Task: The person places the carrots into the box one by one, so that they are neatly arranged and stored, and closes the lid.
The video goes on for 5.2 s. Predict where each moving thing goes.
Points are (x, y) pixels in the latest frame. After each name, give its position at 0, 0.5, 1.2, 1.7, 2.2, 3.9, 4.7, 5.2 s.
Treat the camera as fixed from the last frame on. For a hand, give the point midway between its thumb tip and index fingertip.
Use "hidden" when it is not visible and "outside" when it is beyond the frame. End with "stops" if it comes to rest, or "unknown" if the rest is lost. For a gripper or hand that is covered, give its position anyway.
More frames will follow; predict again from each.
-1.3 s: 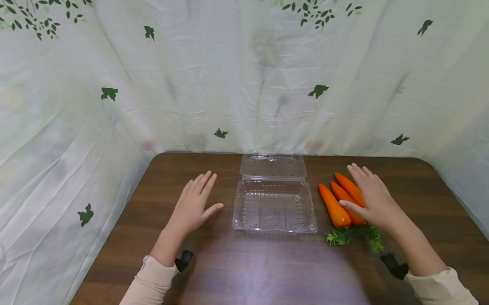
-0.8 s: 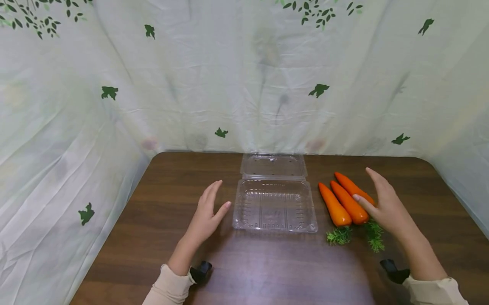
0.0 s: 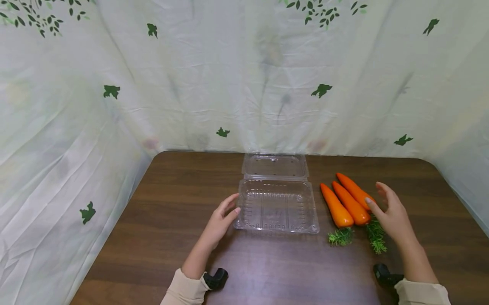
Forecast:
orange carrot with green leaves: (357, 191) (357, 191) (358, 192) (359, 190) (367, 185) (305, 184) (274, 189) (274, 192)
right hand: (364, 190) (365, 194) (363, 198) (366, 196) (371, 191) (316, 182) (283, 186) (278, 188)

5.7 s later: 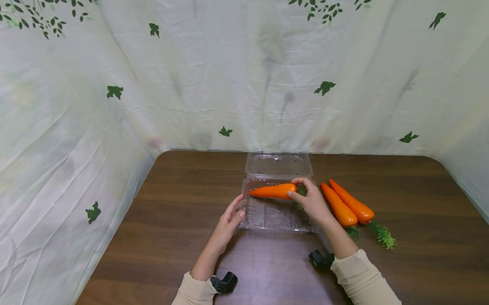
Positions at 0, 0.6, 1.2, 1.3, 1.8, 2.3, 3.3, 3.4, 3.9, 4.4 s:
right hand: (282, 187) (284, 187) (283, 188) (283, 187) (283, 183) (291, 178) (337, 192) (341, 195) (356, 202) (359, 207)

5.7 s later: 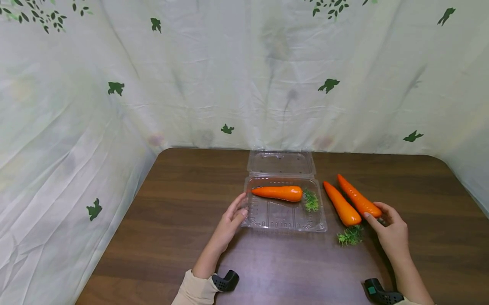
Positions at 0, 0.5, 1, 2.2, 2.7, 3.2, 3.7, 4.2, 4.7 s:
orange carrot with green leaves: (361, 199) (366, 196) (367, 194) (317, 185) (295, 185) (283, 185) (280, 195) (280, 198) (278, 201)
right hand: (363, 208) (369, 206) (372, 203) (325, 188) (305, 186) (292, 187) (288, 192) (285, 195) (282, 197)

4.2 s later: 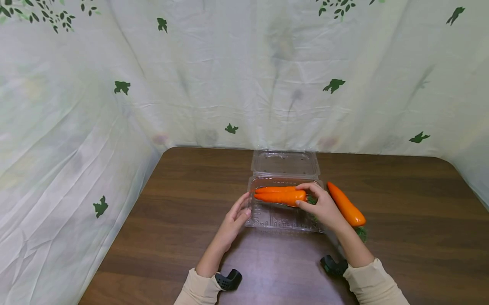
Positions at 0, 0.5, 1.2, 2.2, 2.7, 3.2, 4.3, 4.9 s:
right hand: (288, 195) (286, 197) (287, 195) (293, 188) (318, 185) (342, 195) (344, 213) (348, 207)

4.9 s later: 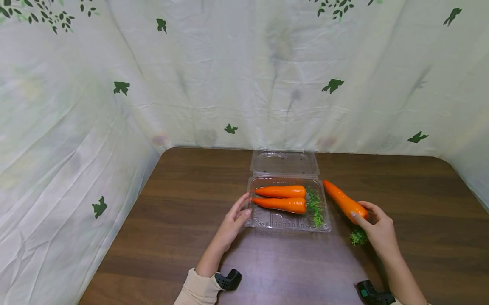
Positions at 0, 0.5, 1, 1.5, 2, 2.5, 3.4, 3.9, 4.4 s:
orange carrot with green leaves: (347, 203) (348, 191) (336, 179) (312, 170) (297, 173) (290, 184) (285, 207) (284, 215) (283, 219)
right hand: (348, 207) (350, 199) (338, 188) (315, 180) (299, 182) (295, 190) (291, 209) (291, 215) (288, 218)

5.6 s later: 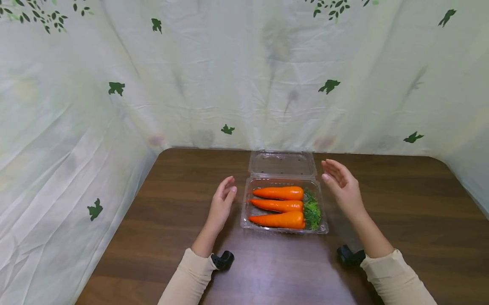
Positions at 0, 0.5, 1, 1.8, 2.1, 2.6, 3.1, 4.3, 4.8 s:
left hand: (228, 182) (231, 162) (244, 165) (244, 159) (244, 152) (243, 148) (240, 159) (238, 196) (239, 201)
right hand: (318, 168) (314, 157) (312, 162) (310, 156) (310, 151) (313, 146) (318, 163) (321, 206) (322, 210)

